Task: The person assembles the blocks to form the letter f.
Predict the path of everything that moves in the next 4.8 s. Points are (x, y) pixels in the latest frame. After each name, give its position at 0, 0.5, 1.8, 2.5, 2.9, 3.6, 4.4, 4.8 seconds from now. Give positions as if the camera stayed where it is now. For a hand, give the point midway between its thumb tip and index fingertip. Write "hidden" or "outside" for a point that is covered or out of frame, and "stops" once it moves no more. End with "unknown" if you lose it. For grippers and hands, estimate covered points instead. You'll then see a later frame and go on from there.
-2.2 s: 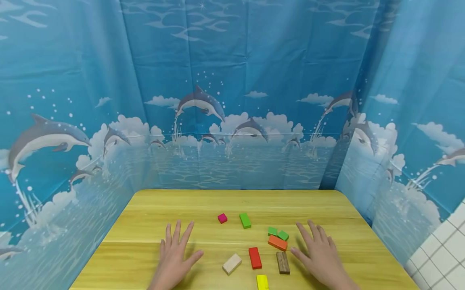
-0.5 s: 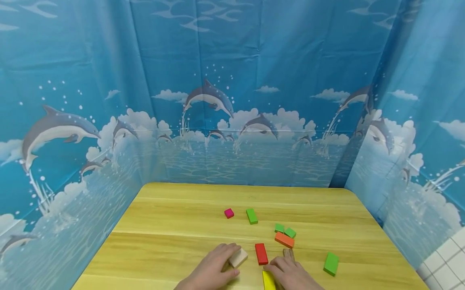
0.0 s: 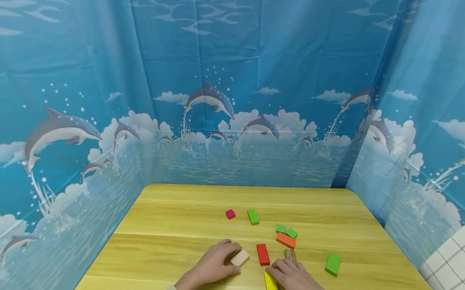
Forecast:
pale wooden block: (240, 258) (241, 257) (241, 262) (240, 264) (239, 268) (243, 272) stops
yellow block: (270, 281) (271, 282) (270, 276) (263, 261) (258, 254) (250, 245) (244, 245) (245, 246)
right hand: (273, 283) (273, 285) (273, 275) (267, 259) (262, 252) (254, 243) (248, 246) (249, 245)

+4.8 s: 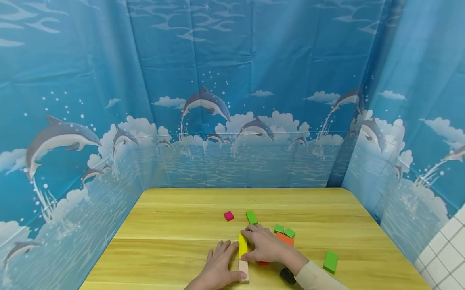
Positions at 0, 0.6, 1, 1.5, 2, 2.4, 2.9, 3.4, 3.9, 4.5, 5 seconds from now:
red block: (263, 263) (263, 263) (263, 263) (263, 263) (259, 252) (260, 253) (261, 253) (261, 252) (262, 252) (258, 244) (255, 238)
right hand: (247, 245) (247, 244) (251, 240) (261, 249) (264, 257) (265, 258) (265, 258) (265, 257) (265, 256) (263, 249) (262, 243)

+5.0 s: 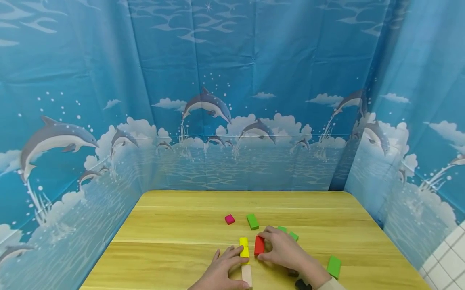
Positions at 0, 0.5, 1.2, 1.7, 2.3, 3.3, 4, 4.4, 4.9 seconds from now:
red block: (259, 246) (258, 241) (250, 229) (245, 228) stops
right hand: (264, 247) (262, 241) (254, 230) (250, 230) (249, 231) (249, 231) (257, 218) stops

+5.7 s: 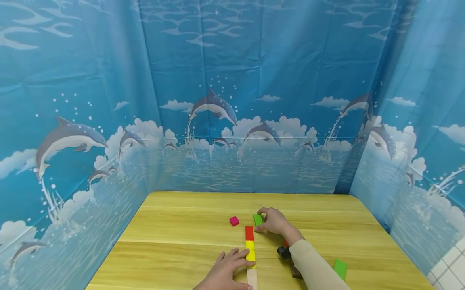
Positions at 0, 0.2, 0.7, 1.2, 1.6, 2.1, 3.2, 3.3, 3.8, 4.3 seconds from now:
long green block: (259, 221) (259, 220) (260, 219) (257, 217) (252, 218) (244, 221) (237, 229) stops
right hand: (263, 222) (263, 221) (269, 220) (267, 218) (261, 219) (253, 222) (247, 229) stops

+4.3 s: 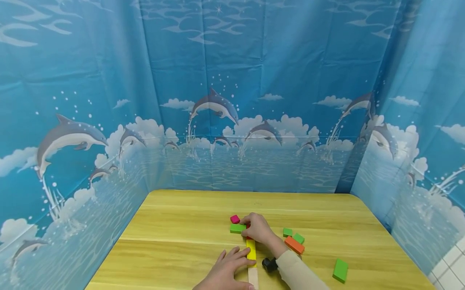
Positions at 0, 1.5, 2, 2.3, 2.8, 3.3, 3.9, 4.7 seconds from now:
orange block: (294, 245) (294, 245) (294, 245) (294, 245) (292, 241) (292, 241) (290, 241) (282, 238)
left hand: (262, 272) (258, 244) (261, 239) stops
right hand: (248, 229) (276, 226) (287, 237) (291, 241) (293, 241) (294, 242) (292, 243) (285, 240)

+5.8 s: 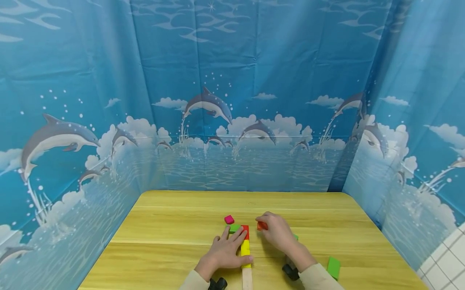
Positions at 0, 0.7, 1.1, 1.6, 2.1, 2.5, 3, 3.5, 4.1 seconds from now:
orange block: (262, 226) (258, 227) (255, 229) (253, 229) (253, 230) (254, 230) stops
right hand: (265, 225) (262, 226) (260, 228) (259, 229) (258, 228) (257, 228) (261, 224) (272, 222) (287, 234)

